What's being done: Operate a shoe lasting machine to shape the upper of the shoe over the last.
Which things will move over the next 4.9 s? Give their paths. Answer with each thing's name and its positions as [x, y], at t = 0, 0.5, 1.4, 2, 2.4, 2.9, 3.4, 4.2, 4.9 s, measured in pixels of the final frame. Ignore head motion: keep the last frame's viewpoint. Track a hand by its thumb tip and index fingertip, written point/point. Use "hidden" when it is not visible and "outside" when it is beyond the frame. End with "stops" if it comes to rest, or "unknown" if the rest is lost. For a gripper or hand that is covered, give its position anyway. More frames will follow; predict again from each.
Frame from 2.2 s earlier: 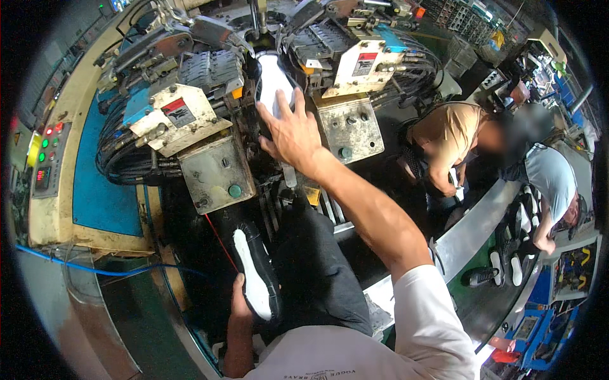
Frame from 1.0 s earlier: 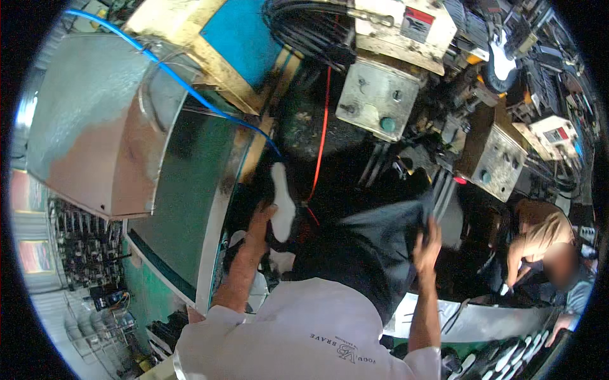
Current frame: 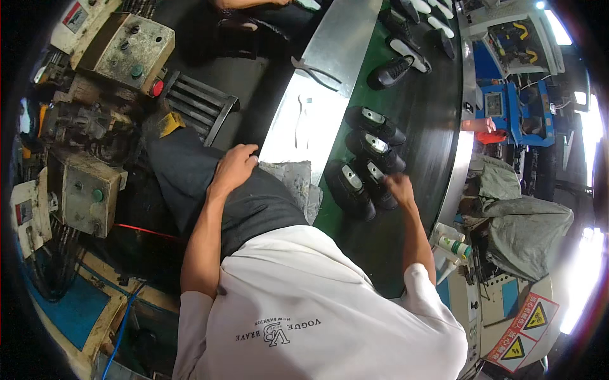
black shoe on last with white insole: [349, 189] [343, 184] [194, 143] [184, 205] [187, 203] [187, 207] [179, 212] [204, 190] [205, 179]
left hand: [252, 157]/[252, 145] [240, 149]/[239, 137] [191, 165]/[184, 143] [148, 192]/[140, 170] [135, 191]/[143, 185] [150, 190]/[145, 173] [152, 199]/[145, 175] [168, 177]/[165, 162] [211, 191]/[192, 179]
right hand: [384, 179]/[386, 176] [338, 202]/[358, 189] [209, 139]/[208, 138] [171, 194]/[162, 154] [167, 201]/[150, 166] [170, 203]/[151, 172] [171, 203]/[145, 164] [175, 176]/[167, 150] [228, 189]/[216, 151]

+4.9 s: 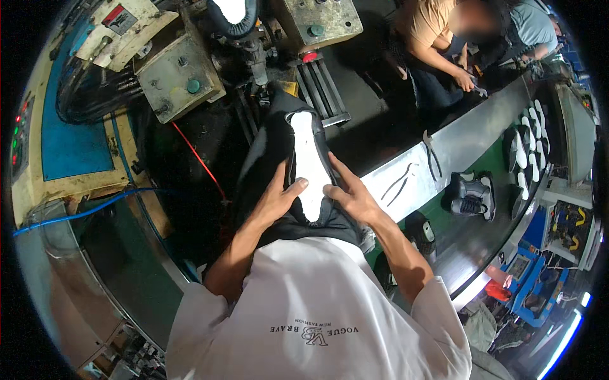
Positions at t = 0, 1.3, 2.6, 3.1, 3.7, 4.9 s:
black shoe on last with white insole: [233, 13] outside [190, 216] [212, 219] [222, 157] [118, 246]
black shoe on last with white insole: [308, 167] [334, 116] outside outside outside outside
left hand: [306, 180]/[293, 155] [208, 28]/[208, 30] [173, 227]/[203, 205] [191, 226]/[221, 211] [210, 164]/[227, 165] [137, 247]/[123, 248]
right hand: [324, 192]/[333, 154] [327, 179]/[323, 147] [222, 38]/[217, 9] [219, 39]/[216, 1] outside [319, 140]/[314, 128]

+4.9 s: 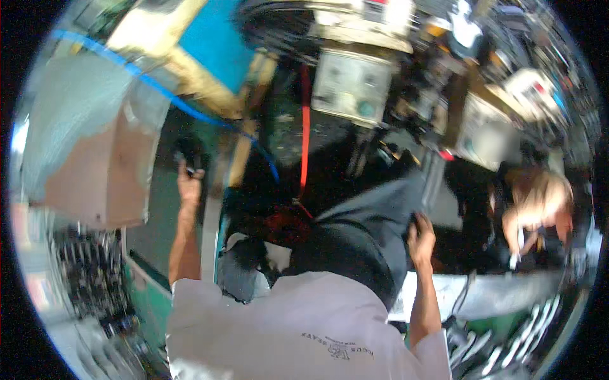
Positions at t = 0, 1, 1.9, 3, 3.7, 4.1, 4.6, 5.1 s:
black shoe on last with white insole: hidden [388, 334] [422, 243] [395, 250] [397, 250] [396, 253] [395, 252] [406, 239]
left hand: [202, 170]/[187, 158] [409, 254]/[416, 253] [412, 236]/[418, 230] [407, 228]/[421, 211] [418, 215]/[425, 204] [412, 224]/[416, 208] [415, 227]/[417, 209] [384, 253]/[392, 231]
right hand: [414, 226]/[417, 214] [378, 336]/[394, 339] [440, 258]/[422, 255] [411, 248]/[433, 221] [411, 230]/[431, 209] [412, 231]/[428, 211] [419, 233]/[428, 216] [373, 276]/[398, 252]

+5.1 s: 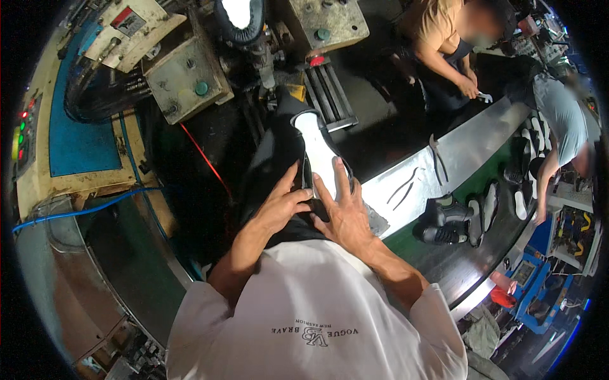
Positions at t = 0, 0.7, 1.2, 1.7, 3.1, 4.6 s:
black shoe on last with white insole: [240, 17] [240, 17] [230, 13] [185, 154] [242, 133] hidden
black shoe on last with white insole: [319, 161] [315, 154] [291, 7] outside outside outside
left hand: [307, 190]/[304, 164] [289, 115]/[293, 115] [217, 3]/[220, 3] [157, 176]/[188, 155] [227, 139]/[244, 142] [335, 126]/[341, 118]
right hand: [319, 217]/[317, 179] [327, 206]/[315, 181] [297, 80]/[284, 37] [233, 38]/[226, 8] outside [316, 319]/[332, 322]

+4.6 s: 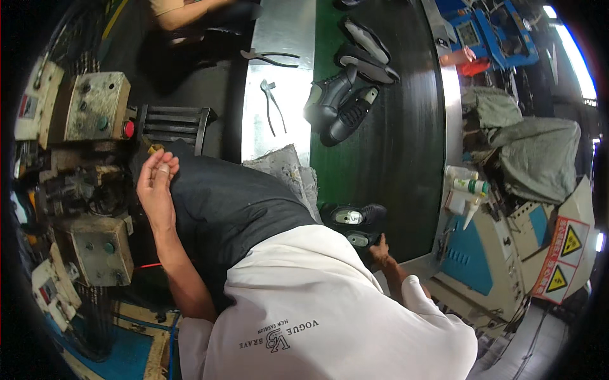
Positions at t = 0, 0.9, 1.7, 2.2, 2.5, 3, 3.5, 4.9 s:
black shoe on last with white insole: hidden [350, 219] [223, 152] [196, 201] [185, 225] [178, 233] [176, 233] [186, 196]
left hand: [162, 164]/[161, 151] [185, 196]/[185, 188] [214, 147]/[218, 131] [185, 225]/[183, 214] [144, 227]/[135, 206] [142, 227]/[133, 209] [150, 233]/[135, 212] [202, 214]/[190, 204]
right hand: [368, 247]/[381, 234] [357, 204]/[352, 206] [259, 180]/[244, 126] [197, 170]/[204, 185] [194, 204]/[186, 191] [163, 232]/[139, 201] [164, 228]/[137, 196] [240, 227]/[196, 213]

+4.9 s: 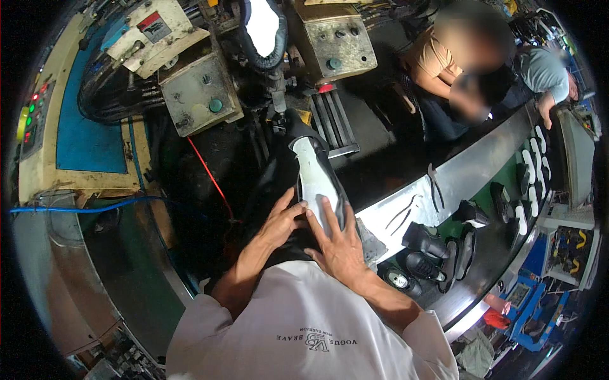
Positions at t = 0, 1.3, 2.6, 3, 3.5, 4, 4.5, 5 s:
black shoe on last with white insole: [263, 30] [195, 201] [231, 159] [181, 238] [110, 227] stops
black shoe on last with white insole: [319, 185] [268, 9] outside outside stops
black shoe on last with white insole: [424, 241] [424, 241] [424, 241] [424, 241] [424, 241] [424, 241] [425, 233] [346, 197]
left hand: [306, 204]/[301, 185] [187, 197]/[208, 181] [226, 186]/[233, 176] [189, 247]/[195, 243] [158, 202]/[155, 194] [297, 157]/[299, 149] [311, 180]/[315, 168] [346, 142]/[344, 131]
right hand: [316, 245]/[317, 205] [261, 63]/[258, 29] [232, 8]/outside [298, 100]/[279, 76] [409, 178]/[412, 165] [404, 308]/[411, 314] [415, 251]/[434, 232] [334, 200]/[354, 178]

